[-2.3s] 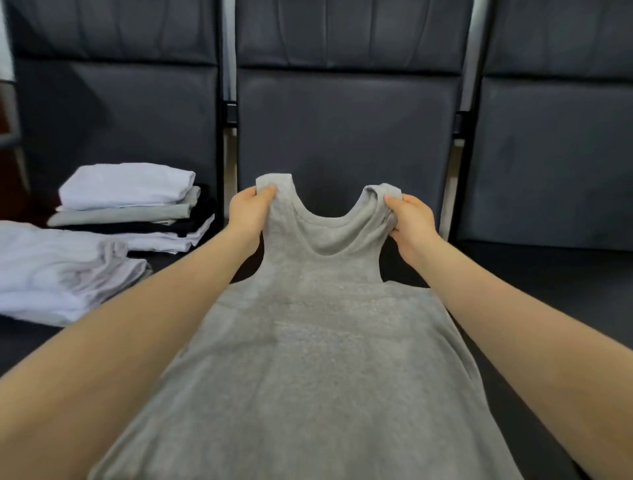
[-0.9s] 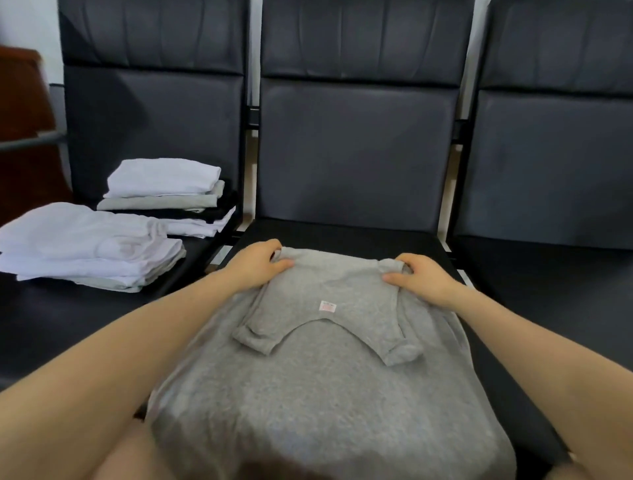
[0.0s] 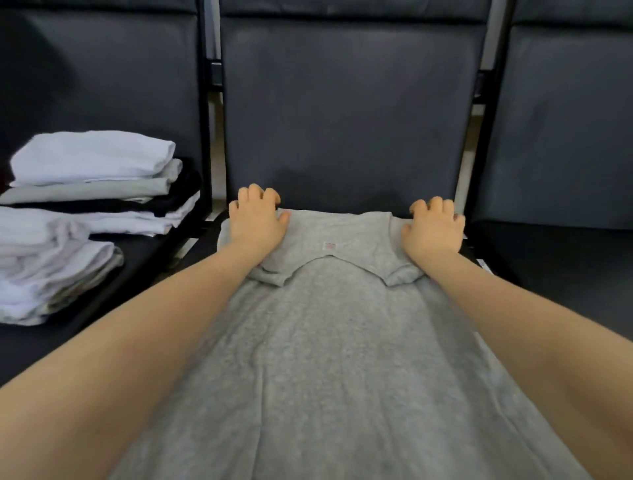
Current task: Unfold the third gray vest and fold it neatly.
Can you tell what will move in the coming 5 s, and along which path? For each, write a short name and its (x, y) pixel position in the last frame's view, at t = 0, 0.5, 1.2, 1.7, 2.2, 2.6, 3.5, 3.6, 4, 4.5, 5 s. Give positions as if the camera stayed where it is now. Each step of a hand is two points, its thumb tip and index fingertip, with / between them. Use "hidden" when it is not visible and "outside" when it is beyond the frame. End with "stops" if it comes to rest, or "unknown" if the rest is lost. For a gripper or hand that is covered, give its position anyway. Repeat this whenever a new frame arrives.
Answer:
gray vest: (336, 336) (346, 393) (328, 388) (337, 375) (336, 373) (339, 373) (354, 418) (352, 407) (337, 329) (330, 293) (341, 294)
left hand: (284, 209)/(273, 201) (324, 324)/(316, 335) outside outside (294, 400)/(249, 459) (250, 405)/(185, 439) outside (167, 457)/outside (205, 256)/(221, 256) (242, 222)/(242, 229) (224, 251)/(214, 253)
right hand: (410, 222)/(419, 209) (370, 319)/(367, 331) outside (389, 462)/(396, 479) (365, 465)/outside (464, 386)/(438, 406) (486, 404)/(496, 446) (488, 382)/(476, 405) (434, 255)/(423, 264) (404, 228)/(410, 221) (463, 257)/(477, 280)

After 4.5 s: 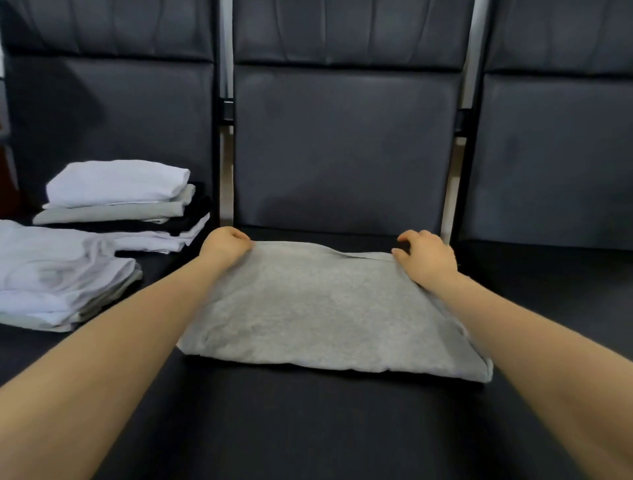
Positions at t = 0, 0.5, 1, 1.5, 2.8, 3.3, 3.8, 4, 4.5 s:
gray vest: (328, 307) (338, 306) (345, 309) (344, 309) (338, 302) (338, 303) (343, 311) (338, 309) (306, 313)
left hand: (249, 241)/(249, 247) (234, 267)/(224, 269) (198, 287)/(196, 291) (253, 275)/(252, 271) (379, 373)/(369, 368) (369, 375)/(363, 379) (294, 304)/(283, 290) (292, 304)/(277, 286) (265, 289)/(266, 287)
right hand: (395, 246)/(401, 241) (447, 273)/(460, 294) (493, 296)/(491, 317) (444, 274)/(436, 274) (508, 362)/(510, 371) (523, 331)/(538, 349) (424, 319)/(448, 321) (427, 311)/(441, 307) (340, 254)/(346, 259)

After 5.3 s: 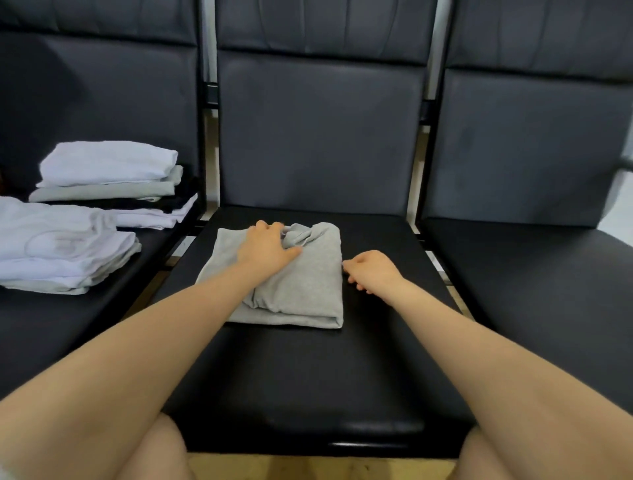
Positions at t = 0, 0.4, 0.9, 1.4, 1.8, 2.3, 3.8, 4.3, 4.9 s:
gray vest: (292, 279) (289, 273) (289, 280) (291, 280) (306, 274) (273, 277) (300, 251) (274, 227) (58, 178)
left hand: (297, 246)/(281, 231) (260, 199)/(259, 223) (274, 257)/(260, 270) (267, 263)/(261, 272) (262, 247)/(269, 261) (251, 249)/(250, 258) (271, 203)/(271, 206) (231, 191)/(218, 188) outside
right hand: (346, 264)/(347, 281) (332, 256)/(344, 275) (330, 272)/(345, 275) (321, 263)/(325, 265) (339, 227)/(339, 229) (307, 251)/(309, 272) (312, 266)/(318, 269) (315, 240)/(321, 231) (112, 185)/(127, 184)

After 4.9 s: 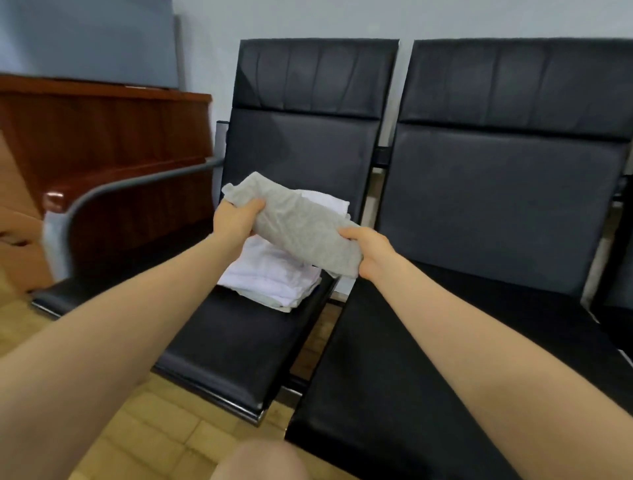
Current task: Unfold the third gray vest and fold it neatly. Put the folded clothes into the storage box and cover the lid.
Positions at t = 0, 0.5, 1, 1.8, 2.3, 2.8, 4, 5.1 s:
gray vest: (299, 225) (267, 248) (268, 252) (291, 251) (466, 257) (516, 206) outside outside
pile of folded white and gray clothes: (272, 274) (272, 274) (257, 285) (288, 297) (457, 311) (507, 253) outside outside
left hand: (260, 197)/(245, 193) (230, 240)/(203, 223) (245, 238)/(214, 241) (268, 243)/(268, 258) (434, 243)/(443, 257) (485, 197)/(476, 205) outside outside
right hand: (334, 236)/(340, 234) (293, 254)/(308, 257) (290, 250)/(315, 267) (315, 245)/(316, 266) (492, 264)/(467, 278) (549, 211)/(517, 237) outside outside

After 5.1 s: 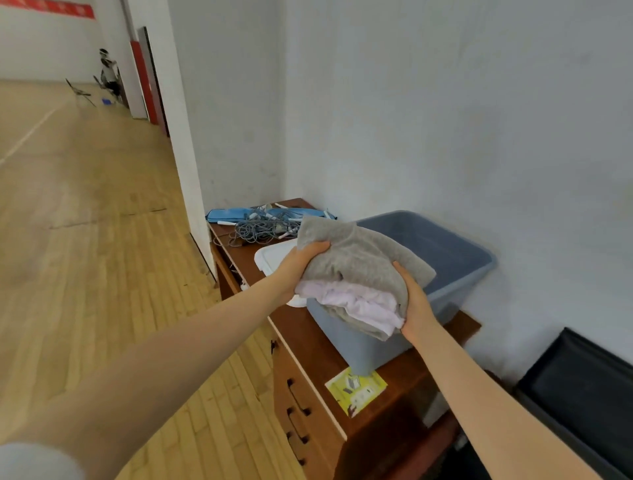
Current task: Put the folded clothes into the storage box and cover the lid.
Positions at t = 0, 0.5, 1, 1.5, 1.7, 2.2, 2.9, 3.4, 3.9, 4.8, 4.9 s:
gray vest: (358, 257) (364, 219) (401, 244) (414, 271) (405, 279) stops
pile of folded white and gray clothes: (354, 305) (356, 253) (391, 269) (399, 292) (394, 298) (395, 294) (390, 286) stops
left hand: (329, 243)/(328, 246) (339, 206)/(336, 212) (383, 228)/(373, 237) (399, 253)/(391, 260) (390, 262)/(387, 264) (391, 257)/(378, 257) (402, 236)/(403, 246) (439, 337)/(438, 352) outside outside outside
right hand: (391, 261)/(383, 275) (391, 226)/(380, 240) (414, 248)/(410, 262) (425, 271)/(432, 290) (416, 277)/(423, 285) (431, 283)/(433, 297) (441, 253)/(433, 255) (500, 420)/(480, 420) outside outside outside

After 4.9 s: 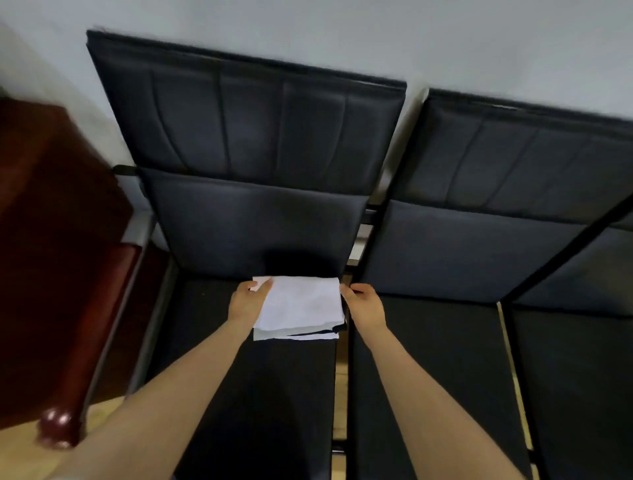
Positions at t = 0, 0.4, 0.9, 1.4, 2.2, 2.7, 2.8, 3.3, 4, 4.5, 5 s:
stack of white, gray and black clothes: (299, 307) (296, 309) (296, 314) (299, 316) (266, 297) outside outside hidden outside outside outside
left hand: (268, 281)/(257, 286) (276, 288)/(243, 287) (282, 300)/(271, 304) (283, 299)/(283, 309) (211, 303)/(212, 305) unknown
right hand: (341, 283)/(351, 286) (320, 285)/(351, 289) (314, 293)/(334, 295) (317, 300)/(319, 306) (323, 291)/(307, 286) outside/(5, 374) outside unknown

